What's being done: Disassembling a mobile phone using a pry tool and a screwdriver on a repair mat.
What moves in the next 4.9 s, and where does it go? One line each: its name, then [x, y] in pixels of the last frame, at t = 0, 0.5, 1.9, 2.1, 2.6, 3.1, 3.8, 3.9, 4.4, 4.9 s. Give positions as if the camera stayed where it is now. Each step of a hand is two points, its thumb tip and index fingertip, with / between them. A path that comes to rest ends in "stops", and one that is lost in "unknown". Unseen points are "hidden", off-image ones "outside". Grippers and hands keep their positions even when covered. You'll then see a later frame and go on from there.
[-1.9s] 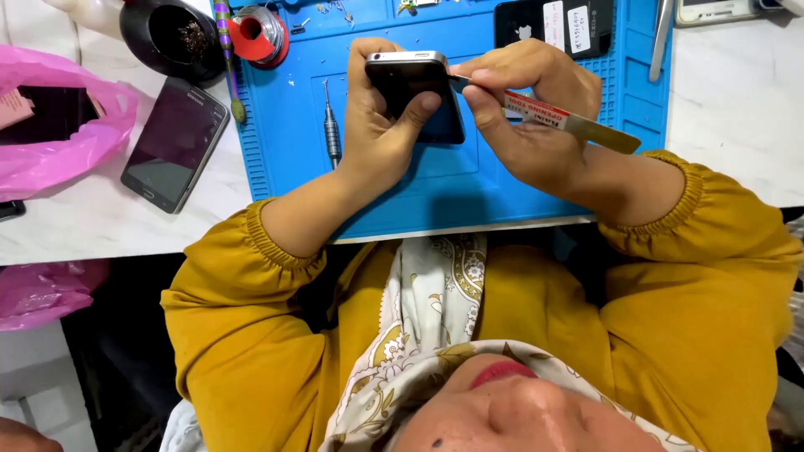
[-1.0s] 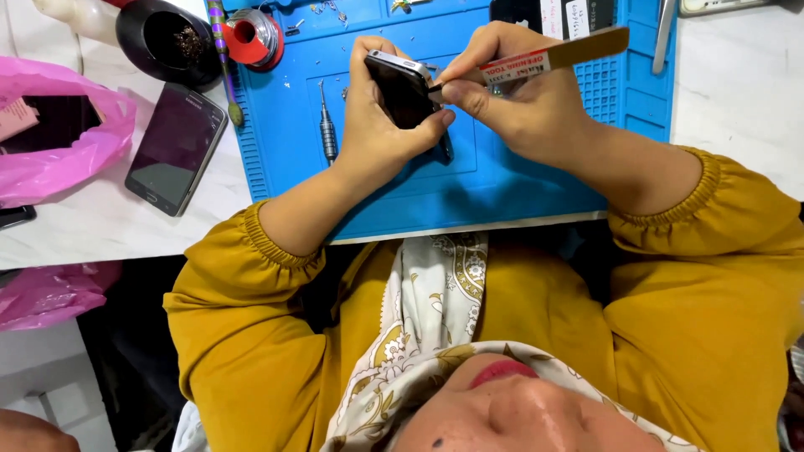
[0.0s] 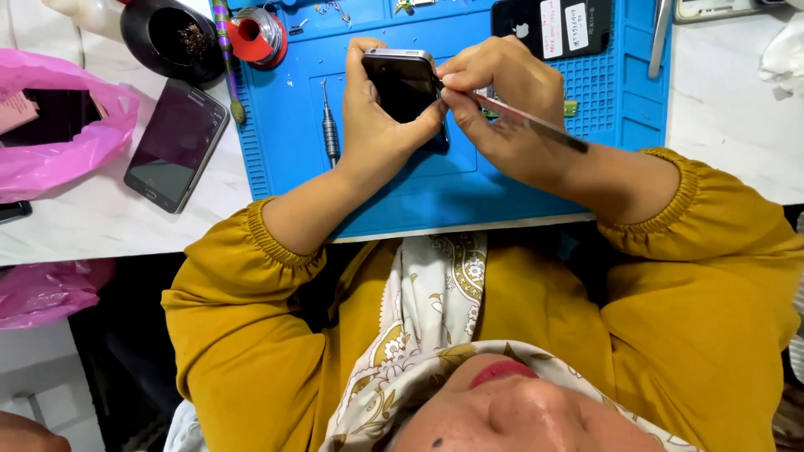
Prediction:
partly disassembled black phone with silver frame: [407, 95] [408, 98] [404, 93] [401, 91] [395, 91] [397, 89] [402, 81] [404, 80] [424, 112] [439, 122]
flat metal pry tool with red and white label: [515, 116] [523, 55] [501, 146] [489, 151] [479, 158] [477, 198] [470, 48] [466, 56] stops
left hand: [445, 100]/[394, 61] [449, 108]/[397, 66] [440, 104]/[392, 53] [440, 97]/[388, 53] [433, 99]/[383, 57] [440, 102]/[386, 56] [433, 79]/[373, 38] [435, 84]/[379, 39] [456, 124]/[416, 72] [471, 143]/[440, 84]
right hand: [448, 88]/[453, 89] [447, 84]/[454, 77] [459, 88]/[434, 77] [453, 93]/[427, 81] [447, 118]/[421, 88] [458, 149]/[434, 145] [505, 67]/[518, 19] [513, 67]/[524, 24] [464, 124]/[468, 102] [468, 124]/[477, 103]

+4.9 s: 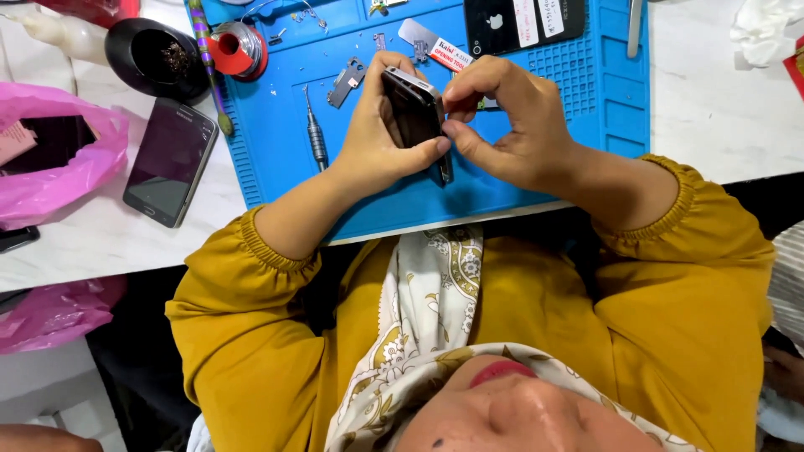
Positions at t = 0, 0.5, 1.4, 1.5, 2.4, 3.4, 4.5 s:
partly disassembled black phone with silver frame: [417, 121] [355, 78] [348, 78] [372, 97] [410, 122] [400, 124] [361, 138]
flat metal pry tool with red and white label: [446, 53] [446, 53] [462, 57] [475, 23] [459, 24] [482, 62] [442, 77]
left hand: [450, 139]/[415, 82] [382, 72]/[325, 32] [364, 71]/[320, 21] [399, 103]/[360, 45] [439, 139]/[416, 77] [439, 142]/[395, 83] [330, 122]/[392, 73]
right hand: [447, 121]/[453, 99] [445, 111]/[444, 90] [476, 66]/[459, 42] [485, 36]/[478, 10] [430, 38]/[424, 56] outside/[439, 37] [393, 119]/[386, 104]

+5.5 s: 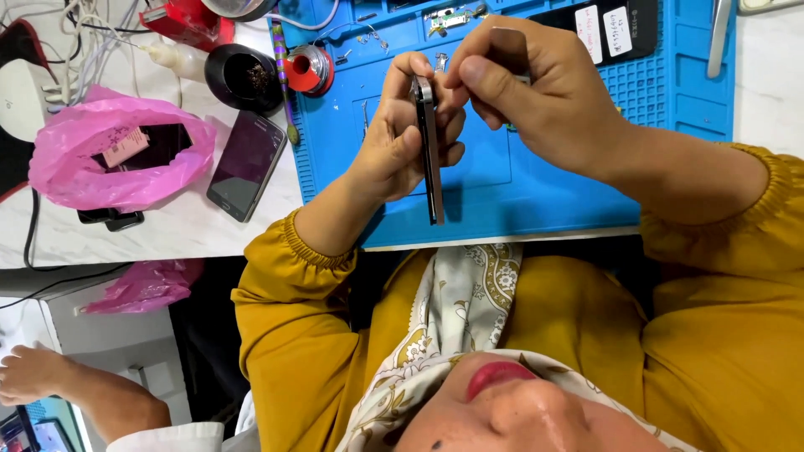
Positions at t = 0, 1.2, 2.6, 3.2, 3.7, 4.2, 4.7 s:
partly disassembled black phone with silver frame: [428, 148] [410, 120] [409, 115] [431, 97] [449, 165] [449, 156] [429, 140]
flat metal pry tool with red and white label: [509, 53] [491, 131] hidden hidden hidden [526, 153] [519, 152]
left hand: [411, 131]/[427, 84] [422, 125]/[408, 114] [374, 81]/[376, 76] [378, 75]/[367, 59] [456, 182]/[433, 157] [450, 170]/[421, 158] [422, 139]/[392, 140]
right hand: [465, 62]/[450, 89] [438, 117]/[449, 113] [440, 153]/[480, 138] [464, 97]/[504, 102] [470, 182]/[521, 148] [466, 174]/[515, 148] [474, 148]/[502, 135]

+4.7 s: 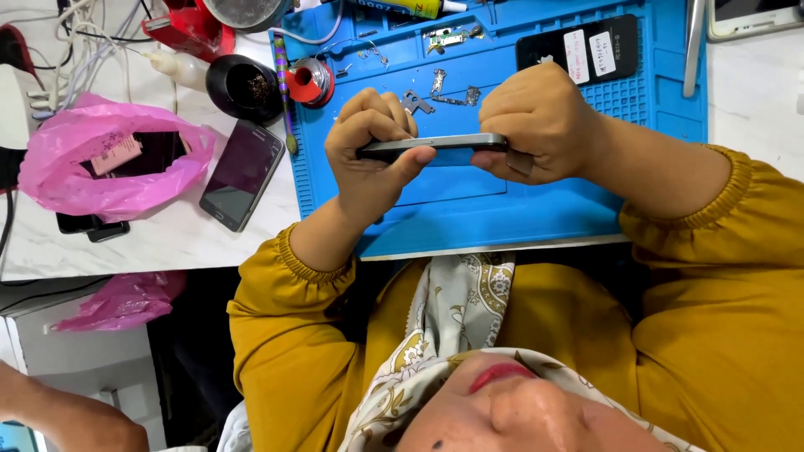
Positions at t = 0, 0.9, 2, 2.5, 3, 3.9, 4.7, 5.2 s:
partly disassembled black phone with silver frame: [433, 148] [427, 116] [421, 85] [418, 96] [442, 108] [456, 123] [466, 121] [470, 123]
flat metal pry tool with red and white label: [519, 161] hidden [527, 65] [488, 92] [547, 33] [501, 89] [530, 56] [530, 57]
left hand: [429, 146]/[398, 147] [405, 105]/[381, 125] [328, 91]/[387, 93] [425, 102]/[416, 61] [437, 110]/[434, 71] [447, 116]/[446, 93] [457, 123]/[458, 94] [451, 121]/[458, 94]
right hand: [477, 156]/[501, 145] [457, 137]/[476, 119] [468, 77]/[476, 69] [483, 85]/[475, 76] [489, 33]/[489, 27] [459, 68]/[457, 78] [463, 75]/[493, 44] [469, 88]/[476, 71]

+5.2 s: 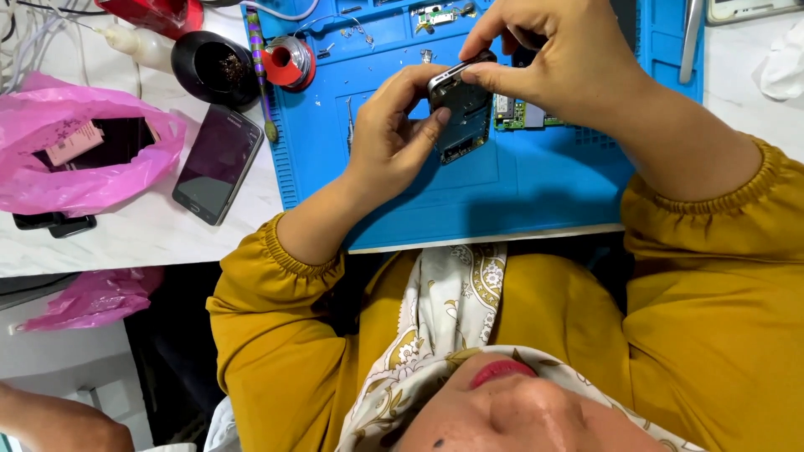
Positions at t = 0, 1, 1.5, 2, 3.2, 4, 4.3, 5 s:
flat metal pry tool with red and white label: [528, 38] [522, 69] [520, 60] [517, 43] [513, 70] [522, 45] [519, 53] hidden
left hand: [444, 108]/[451, 79] [438, 105]/[451, 85] [439, 106]/[452, 83] [440, 101]/[451, 92] [448, 111]/[455, 93] [440, 97]/[448, 83] [443, 100]/[452, 75] [442, 100]/[431, 33]
right hand: [463, 72]/[471, 53] [454, 79]/[466, 73] [456, 81]/[468, 70] [457, 92]/[466, 78] [467, 95]/[472, 83] [475, 81]/[465, 60] [467, 75]/[469, 69] [481, 19]/[500, 20]

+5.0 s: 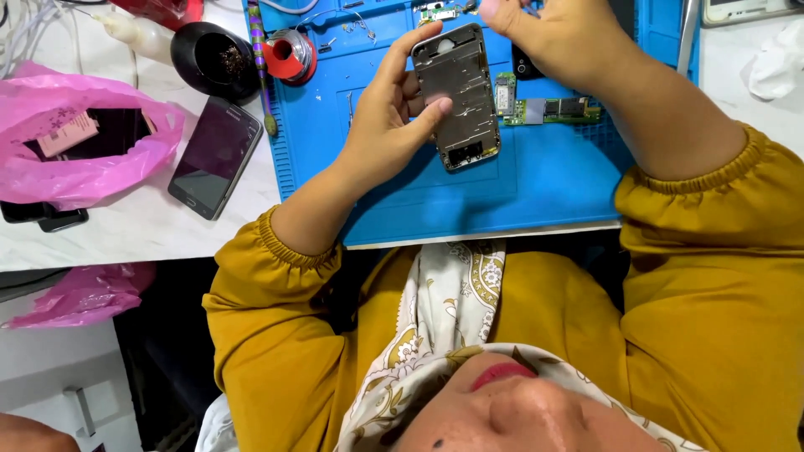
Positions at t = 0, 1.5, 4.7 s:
partly disassembled black phone with silver frame: [456, 97] [379, 47] [465, 107]
left hand: [447, 97]/[437, 29] [315, 39]/outside [439, 89]/[455, 73]

